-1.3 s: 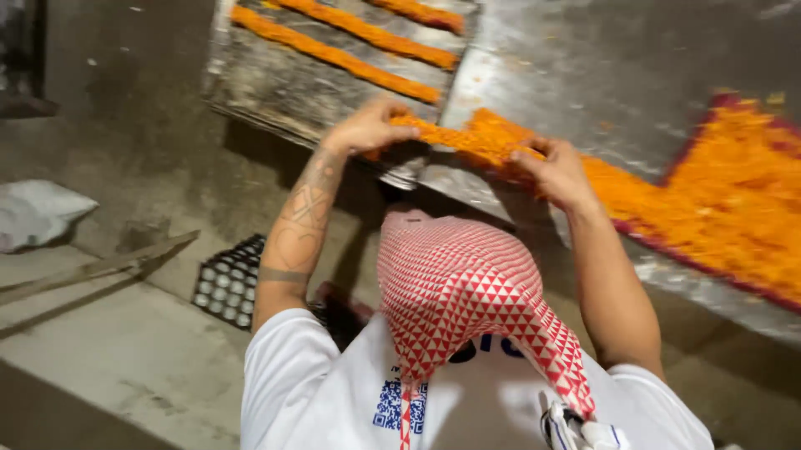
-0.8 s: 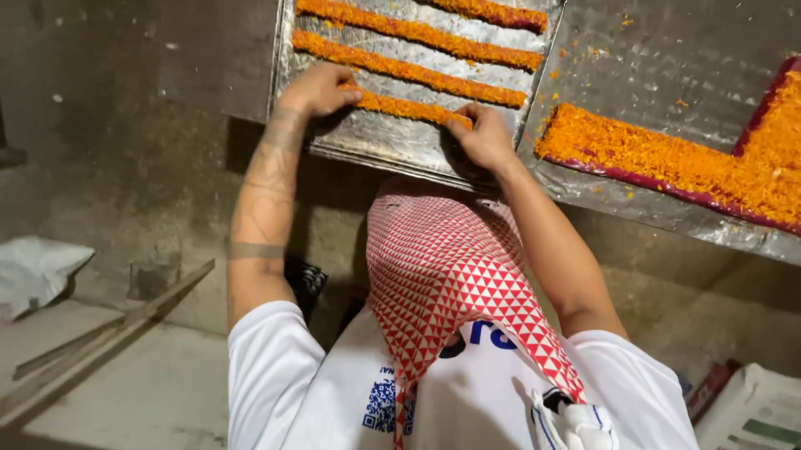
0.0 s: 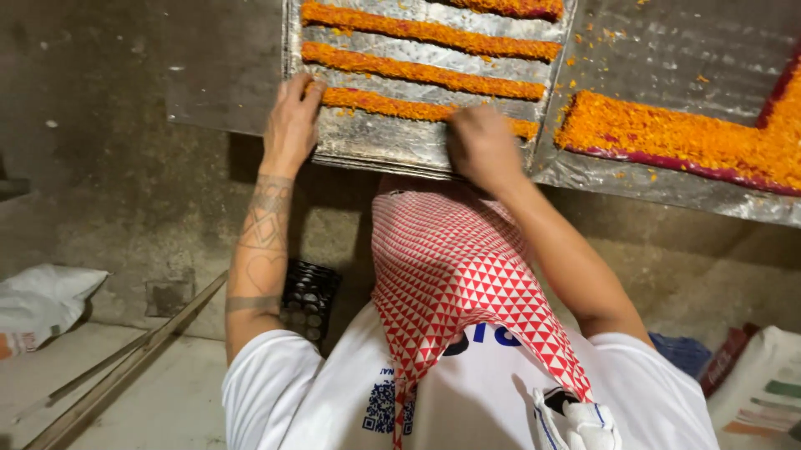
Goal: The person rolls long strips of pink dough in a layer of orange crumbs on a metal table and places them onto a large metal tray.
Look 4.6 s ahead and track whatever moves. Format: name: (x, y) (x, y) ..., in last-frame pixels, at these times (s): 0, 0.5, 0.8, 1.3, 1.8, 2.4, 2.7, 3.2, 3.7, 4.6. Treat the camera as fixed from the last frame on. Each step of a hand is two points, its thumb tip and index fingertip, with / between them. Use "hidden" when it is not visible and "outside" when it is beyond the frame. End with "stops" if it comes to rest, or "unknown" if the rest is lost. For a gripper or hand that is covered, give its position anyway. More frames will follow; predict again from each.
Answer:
orange crumb-coated dough strip: (419, 111) (425, 113) (412, 110) (419, 113) (400, 112) stops
pink dough strip with orange crumbs: (663, 124) (663, 124) (663, 124) (663, 124) (644, 130) (642, 131) (628, 138) (614, 137) (601, 139) (604, 135)
left hand: (307, 108)/(322, 77) (303, 97)/(312, 75) (364, 123)/(367, 91) (317, 99)/(329, 82) (500, 126)/(498, 101) (606, 116)/(613, 96) (611, 144)/(620, 125) (591, 151)/(621, 116) (678, 165)/(691, 129) (737, 176)/(773, 145)
right hand: (453, 137)/(452, 116) (374, 112)/(363, 88) (494, 136)/(504, 108) (532, 140)/(533, 115) (593, 116)/(595, 87) (638, 131)/(643, 106) (647, 142)/(646, 109) (673, 153)/(666, 127) (718, 156)/(724, 126) (788, 164)/(799, 150)

